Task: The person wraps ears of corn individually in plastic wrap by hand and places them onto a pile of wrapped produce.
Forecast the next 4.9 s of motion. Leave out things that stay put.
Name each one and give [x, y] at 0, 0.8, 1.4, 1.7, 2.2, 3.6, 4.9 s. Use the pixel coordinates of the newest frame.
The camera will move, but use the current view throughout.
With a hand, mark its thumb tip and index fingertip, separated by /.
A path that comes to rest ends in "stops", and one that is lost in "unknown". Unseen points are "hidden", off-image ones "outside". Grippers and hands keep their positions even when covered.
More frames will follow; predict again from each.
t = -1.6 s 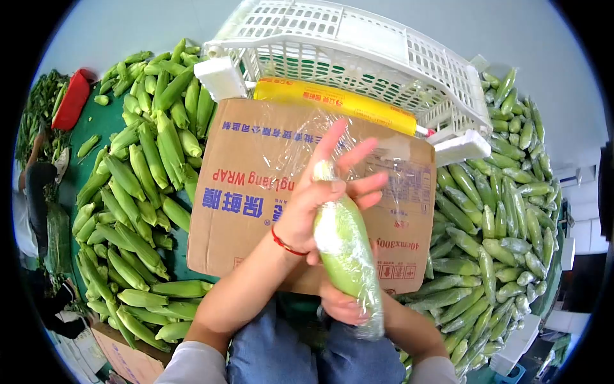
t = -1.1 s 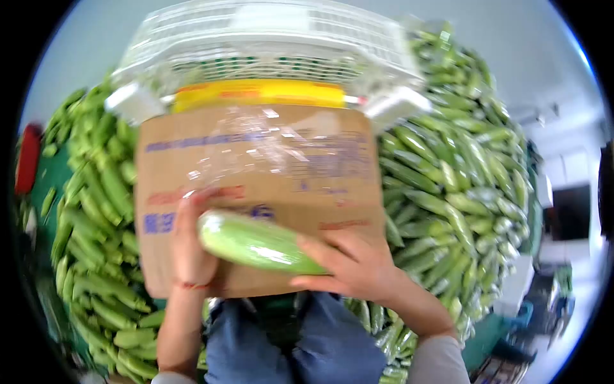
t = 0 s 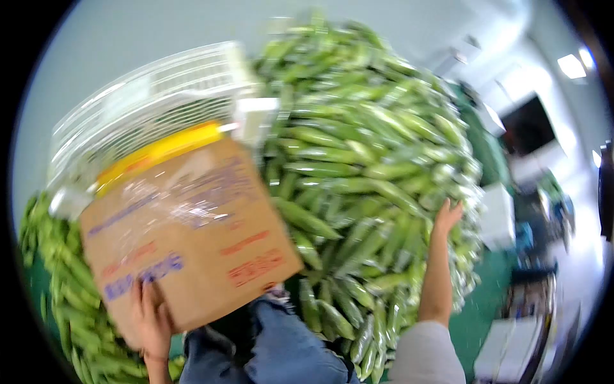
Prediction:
green ear of corn: [155, 377] [155, 377] [155, 359] [151, 298] [151, 273] [159, 274] [160, 284]
left hand: [161, 309]/[147, 283] [149, 352]/[145, 348] [174, 367]/[163, 367] [156, 331]/[134, 306] [172, 309]/[160, 293] [159, 271]/[139, 237] [100, 252]/[106, 237]
right hand: [442, 203]/[453, 205] [267, 271]/[268, 272] [263, 277]/[264, 275] [260, 281]/[261, 278] [178, 261]/[180, 240] [176, 285]/[162, 256] [189, 308]/[182, 284]

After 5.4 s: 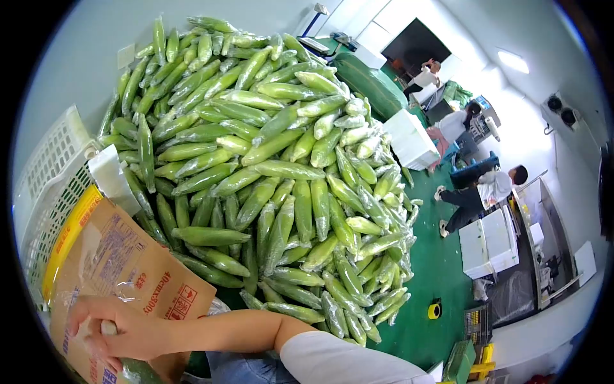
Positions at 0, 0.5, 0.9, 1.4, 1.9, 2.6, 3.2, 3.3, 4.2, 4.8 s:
green ear of corn: [127, 357] [155, 310] [225, 218] [293, 120] stops
green ear of corn: hidden hidden hidden hidden hidden outside [113, 379] [122, 367] [108, 360] [133, 381]
left hand: [124, 366]/[117, 348] [162, 354]/[143, 337] [156, 356]/[136, 331] outside/[120, 381] [89, 371]/[85, 369] outside outside [147, 381]/[127, 360] [86, 343]/[84, 341] [129, 363]/[102, 350]
right hand: [93, 345]/[81, 329] [140, 276]/[140, 268] [214, 225]/[217, 221] [250, 178]/[248, 167] [139, 269]/[136, 267] [194, 317]/[195, 316] [187, 324]/[186, 323] [187, 327]/[185, 324] [112, 332]/[108, 320] [150, 371]/[130, 350]

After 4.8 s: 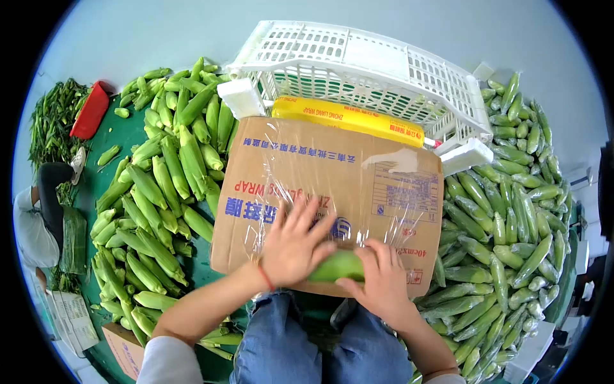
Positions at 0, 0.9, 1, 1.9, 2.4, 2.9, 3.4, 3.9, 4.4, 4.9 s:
green ear of corn: [328, 266] [317, 231] [317, 275] [338, 238] [419, 281] [476, 278] [517, 352] [535, 330] stops
left hand: [331, 248]/[323, 211] [325, 183]/[338, 145] [327, 189]/[340, 148] [292, 169]/[302, 176] [300, 251]/[312, 278] [403, 300]/[419, 260] [348, 277]/[361, 250] [342, 270]/[353, 243] [367, 278]/[369, 253] [355, 284]/[363, 257]
right hand: [341, 276]/[356, 250] [337, 244]/[339, 212] [345, 288]/[345, 254] [360, 253]/[332, 251] [461, 269]/[474, 216] [433, 277]/[439, 259] [508, 342]/[513, 350] [507, 322]/[524, 328] [498, 327]/[514, 318] [480, 350]/[485, 344]

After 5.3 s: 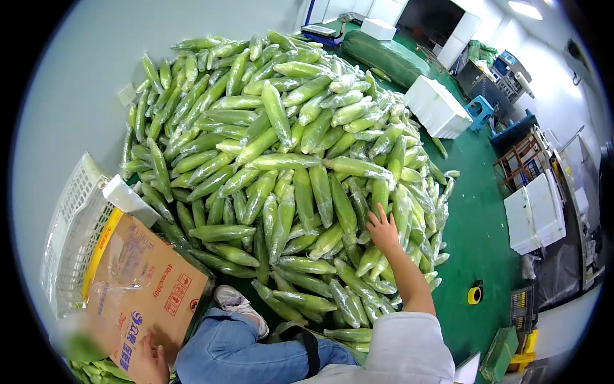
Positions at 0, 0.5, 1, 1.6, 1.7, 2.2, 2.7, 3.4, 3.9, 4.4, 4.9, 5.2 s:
green ear of corn: hidden hidden hidden outside outside outside [126, 338] [125, 332] [124, 340] [127, 342] [114, 329] [148, 345]
left hand: [158, 346]/[146, 331] [159, 374]/[143, 363] [115, 336]/[110, 333] outside outside outside [147, 355]/[131, 336] [132, 333]/[129, 328] [129, 326]/[116, 318] [152, 346]/[128, 330] [115, 300]/[102, 282] [109, 303]/[97, 287]
right hand: [373, 231]/[368, 224] [306, 249]/[303, 238] [135, 272]/[133, 269] [194, 295]/[195, 294] [194, 293]/[196, 293] [186, 302]/[188, 301] [140, 315]/[141, 308] [130, 317]/[131, 306] [151, 342]/[133, 324] [153, 340]/[137, 321] [135, 320]/[119, 307] [173, 343]/[168, 325]

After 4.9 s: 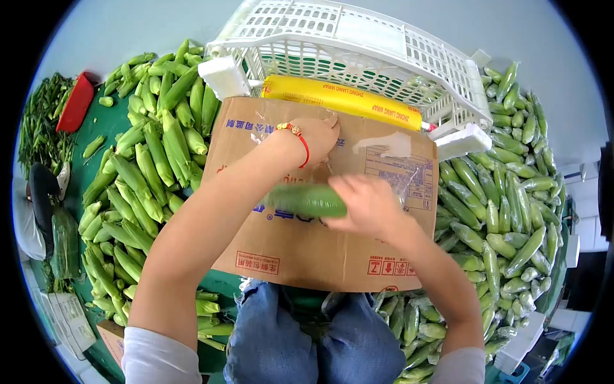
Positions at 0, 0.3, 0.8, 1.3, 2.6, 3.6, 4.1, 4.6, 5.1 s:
green ear of corn: [312, 202] [342, 285] [336, 244] [378, 266] hidden hidden hidden hidden hidden
green ear of corn: hidden hidden hidden hidden hidden [269, 238] [316, 214] [326, 220] [320, 193]
left hand: [321, 156]/[332, 124] [337, 167]/[348, 136] [296, 153]/[306, 151] [279, 237]/[290, 244] [226, 229]/[226, 226] [220, 257]/[222, 228] [285, 253]/[298, 234] [319, 206]/[315, 195] [319, 162]/[314, 152]
right hand: [333, 220]/[339, 187] [360, 309]/[360, 276] [355, 221]/[303, 242] [440, 255]/[452, 228] [413, 244]/[412, 245] [385, 287]/[387, 285] [336, 232]/[362, 205] [335, 224]/[360, 212] [328, 223]/[334, 190]

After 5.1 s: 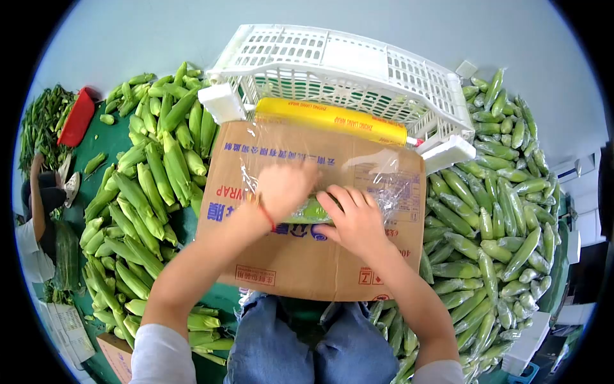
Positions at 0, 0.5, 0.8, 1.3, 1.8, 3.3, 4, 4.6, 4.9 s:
green ear of corn: [312, 209] [301, 198] [305, 291] [327, 251] [302, 250] hidden hidden hidden hidden
green ear of corn: hidden hidden hidden hidden hidden hidden [138, 241] [321, 253] [305, 237]
left hand: [310, 181]/[305, 172] [307, 174]/[310, 138] [307, 177]/[314, 138] [294, 182]/[305, 166] [272, 234]/[287, 236] [226, 258]/[223, 254] [159, 261]/[154, 259] [292, 267]/[305, 235] [233, 248]/[231, 242]
right hand: [320, 237]/[324, 206] [314, 215]/[320, 187] [332, 300]/[332, 272] [351, 231]/[320, 289] [404, 239]/[395, 230] [405, 262]/[405, 263] [384, 295]/[385, 296] [369, 271]/[376, 256] [331, 233]/[341, 220]

